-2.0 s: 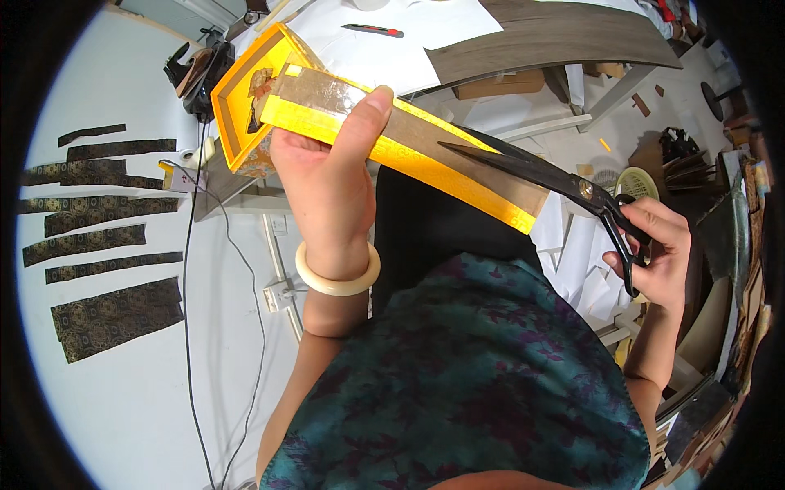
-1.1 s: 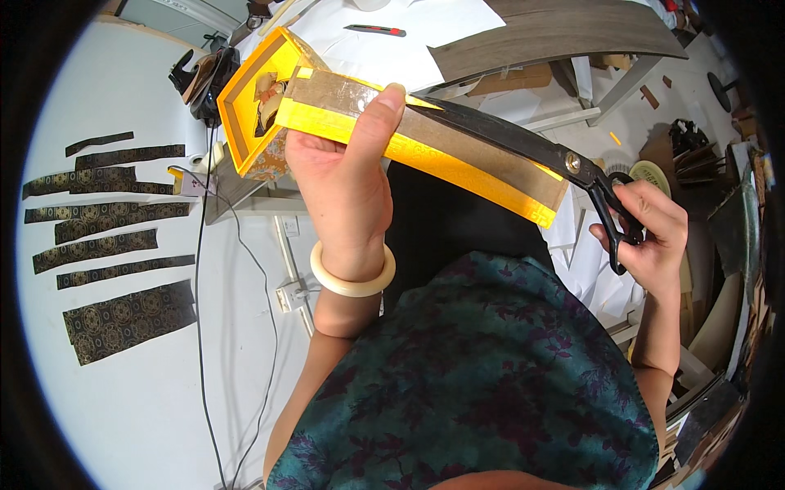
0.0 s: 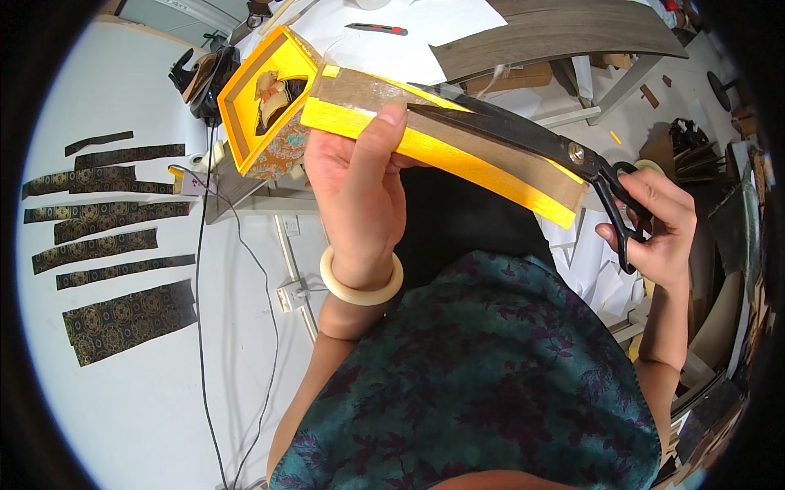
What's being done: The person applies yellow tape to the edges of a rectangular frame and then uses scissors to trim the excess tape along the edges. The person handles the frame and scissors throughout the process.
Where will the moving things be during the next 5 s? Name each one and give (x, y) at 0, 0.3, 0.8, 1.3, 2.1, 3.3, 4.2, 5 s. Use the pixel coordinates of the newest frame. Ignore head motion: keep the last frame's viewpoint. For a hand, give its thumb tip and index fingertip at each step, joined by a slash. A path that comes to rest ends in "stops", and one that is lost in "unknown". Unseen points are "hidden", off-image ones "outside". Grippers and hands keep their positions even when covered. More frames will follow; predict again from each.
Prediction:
yellow-edged rectangular cardboard frame: (446, 135) (449, 136) (448, 135) (447, 134) (461, 138) (465, 138) (469, 143) (476, 148)
left hand: (383, 110)/(378, 80) (385, 110)/(390, 85) (385, 110)/(388, 80) (383, 111)/(389, 85) (410, 128)/(442, 125) (426, 146)/(448, 128) (440, 166)/(436, 125) (465, 183)/(448, 134)
right hand: (600, 226)/(614, 174) (602, 219)/(616, 170) (606, 215)/(619, 170) (611, 212)/(625, 170) (612, 209)/(626, 159) (626, 216)/(633, 164) (617, 215)/(626, 170) (609, 222)/(623, 173)

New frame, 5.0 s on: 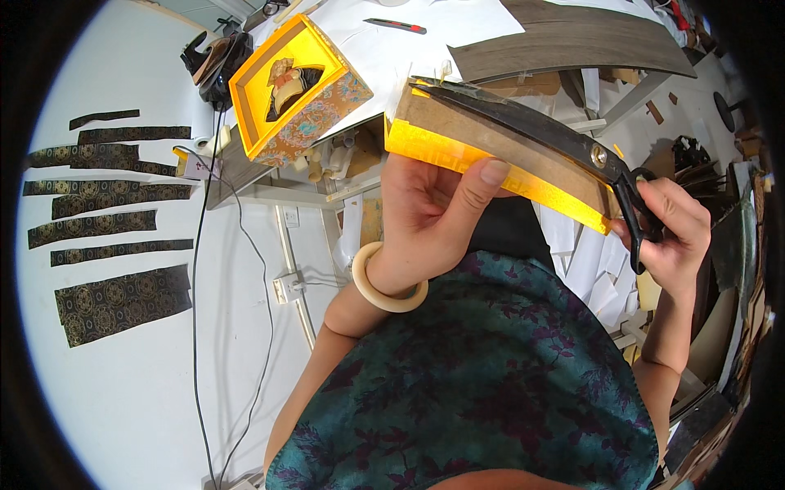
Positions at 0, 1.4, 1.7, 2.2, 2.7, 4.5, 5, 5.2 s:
yellow-edged rectangular cardboard frame: (507, 141) (422, 84) (438, 66) (433, 62) (427, 61) (445, 139) (442, 154) (447, 154)
large black tailor scissors: (590, 152) (641, 211) (654, 215) (651, 208) (651, 205) (598, 210) (589, 215) (598, 216)
left hand: (494, 173)/(480, 126) (535, 168)/(533, 162) (541, 169)/(547, 159) (540, 166)/(545, 156) (537, 162)/(540, 153) (532, 208)/(523, 206) (437, 171)/(456, 156) (460, 175)/(480, 160)
right hand: (616, 226)/(633, 179) (642, 282)/(667, 235) (649, 284)/(677, 243) (650, 273)/(678, 239) (652, 270)/(679, 237) (617, 264)/(630, 237) (610, 264)/(623, 230) (611, 274)/(629, 233)

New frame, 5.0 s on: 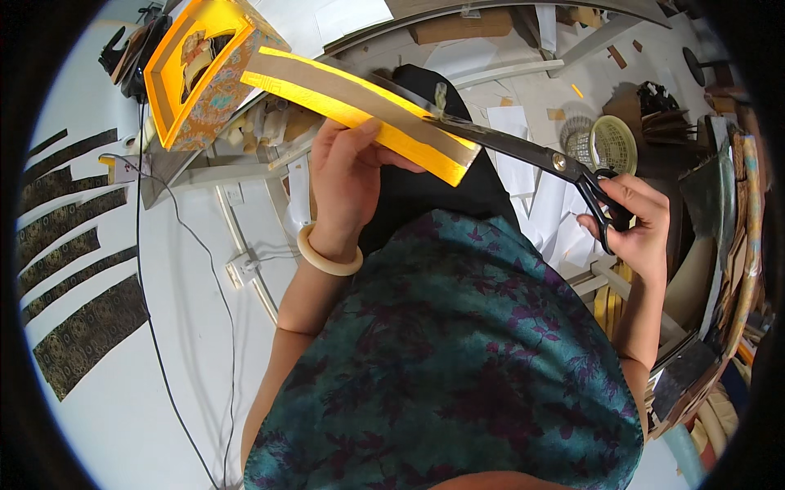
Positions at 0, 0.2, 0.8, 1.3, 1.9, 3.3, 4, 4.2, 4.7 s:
yellow-edged rectangular cardboard frame: (364, 104) (368, 103) (372, 94) (380, 94) (379, 98) (370, 93) (382, 93) stops
large black tailor scissors: (554, 162) (566, 163) (577, 157) (563, 147) (569, 145) (583, 146) (573, 139) stops
clear tape scrap: hidden hidden hidden hidden hidden (449, 63) (445, 40) (444, 37) (441, 34)
left hand: (359, 126)/(383, 104) (386, 127)/(412, 106) (412, 126)/(428, 102) (419, 128)/(434, 101) (417, 129)/(433, 97) (391, 123)/(423, 87) (425, 132)/(443, 97) stops
right hand: (583, 218)/(597, 180) (585, 229)/(604, 184) (596, 225)/(615, 180) (585, 214)/(604, 170) (588, 213)/(610, 169) (606, 214)/(628, 170) (591, 217)/(616, 162) (590, 214)/(614, 161) (592, 211)/(616, 165)

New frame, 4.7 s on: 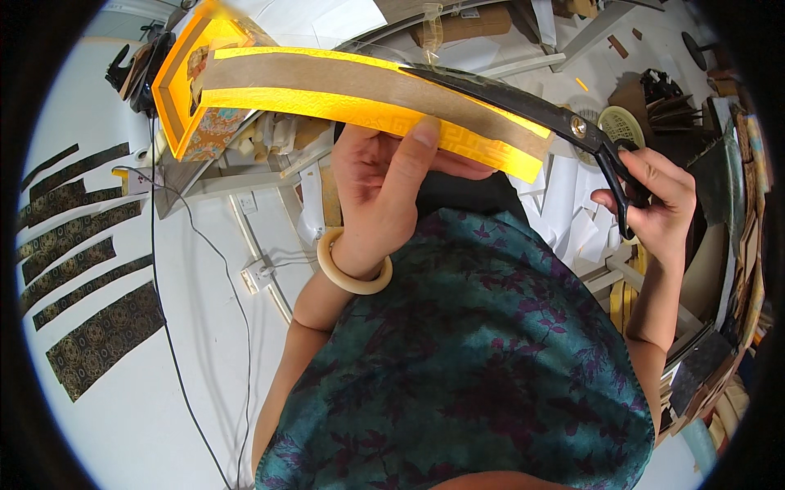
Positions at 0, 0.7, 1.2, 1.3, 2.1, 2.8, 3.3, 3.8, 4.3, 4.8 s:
yellow-edged rectangular cardboard frame: (378, 94) (397, 99) (380, 125) (381, 125) (392, 78) (396, 77) (391, 81) (391, 81) (397, 80) (417, 72)
large black tailor scissors: (570, 125) (588, 117) (587, 79) (577, 80) (536, 89) outside outside outside (454, 25) (523, 13)
clear tape scrap: (432, 34) (449, 12) outside outside (400, 40) (361, 79) (437, 19) (411, 50) (269, 192) hidden
left hand: (422, 127)/(434, 92) (424, 126)/(438, 108) (388, 142)/(399, 124) (380, 143)/(386, 131) (244, 12)/(240, 8) (336, 12)/(342, 17) (413, 5)/(413, 8) (404, 49)/(375, 32) (267, 178)/(275, 175) (255, 232)/(260, 218)
right hand: (595, 199)/(615, 151) (628, 202)/(626, 137) (615, 139)/(636, 102) (605, 140)/(626, 103) (565, 140)/(584, 107) (462, 10)/(476, 12) (456, 17)/(477, 4) (411, 67)/(434, 51) (455, 84)/(467, 82) (503, 41)/(520, 46)

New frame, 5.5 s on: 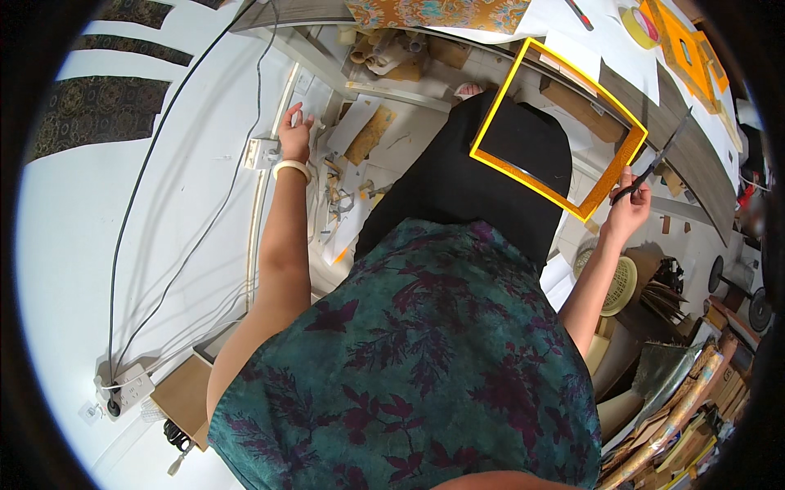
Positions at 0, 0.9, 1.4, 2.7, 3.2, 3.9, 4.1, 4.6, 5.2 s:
yellow-edged rectangular cardboard frame: (559, 127) (558, 127) (559, 129) (571, 145) (585, 156) (602, 161) (604, 159) (604, 164) (606, 169)
large black tailor scissors: (650, 167) (649, 164) (648, 165) (672, 257) (672, 262) (654, 306) (655, 301) stops
left hand: (305, 116)/(301, 106) (309, 113)/(302, 101) (292, 102)/(312, 107) (498, 88)/(507, 73) (620, 189)/(628, 158) (636, 202)/(649, 156) (638, 201)/(652, 155) (641, 198)/(651, 164) (641, 200)/(651, 163)
right hand: (626, 168)/(629, 178) (625, 169)/(626, 176) (625, 169)/(626, 177) (603, 235)/(634, 243) (627, 286)/(651, 282) (633, 348)/(665, 337) (634, 346)/(667, 333) stops

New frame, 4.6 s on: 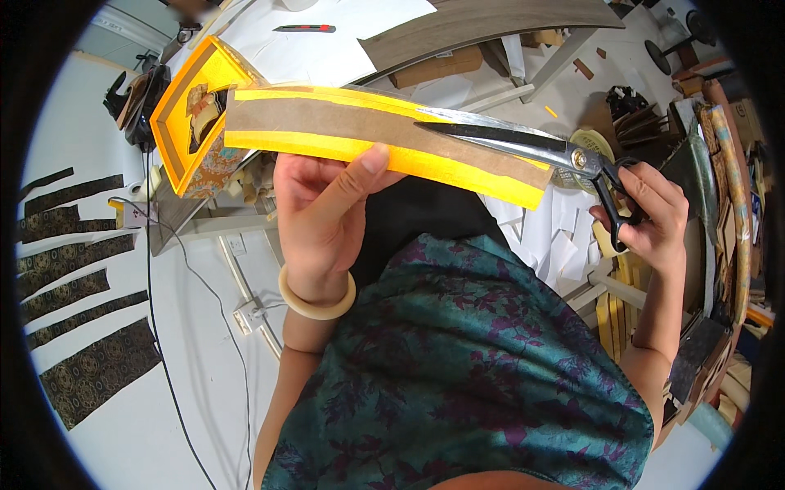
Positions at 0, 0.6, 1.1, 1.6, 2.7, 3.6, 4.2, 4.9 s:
yellow-edged rectangular cardboard frame: (390, 134) (393, 135) (397, 135) (400, 137) hidden (417, 140) (421, 146) (423, 145)
large black tailor scissors: (570, 157) (573, 155) (569, 156) (560, 149) (554, 146) (548, 147) (548, 144) (540, 147)
left hand: (374, 151)/(366, 113) (373, 154)/(362, 113) (381, 160)/(368, 117) (389, 165)/(375, 120) unknown
right hand: (598, 210)/(615, 168) (601, 210)/(619, 170) (598, 212)/(618, 165) (593, 206)/(610, 160) (590, 200)/(606, 159) (583, 200)/(598, 157) (597, 196)/(600, 158) (584, 207)/(594, 163)

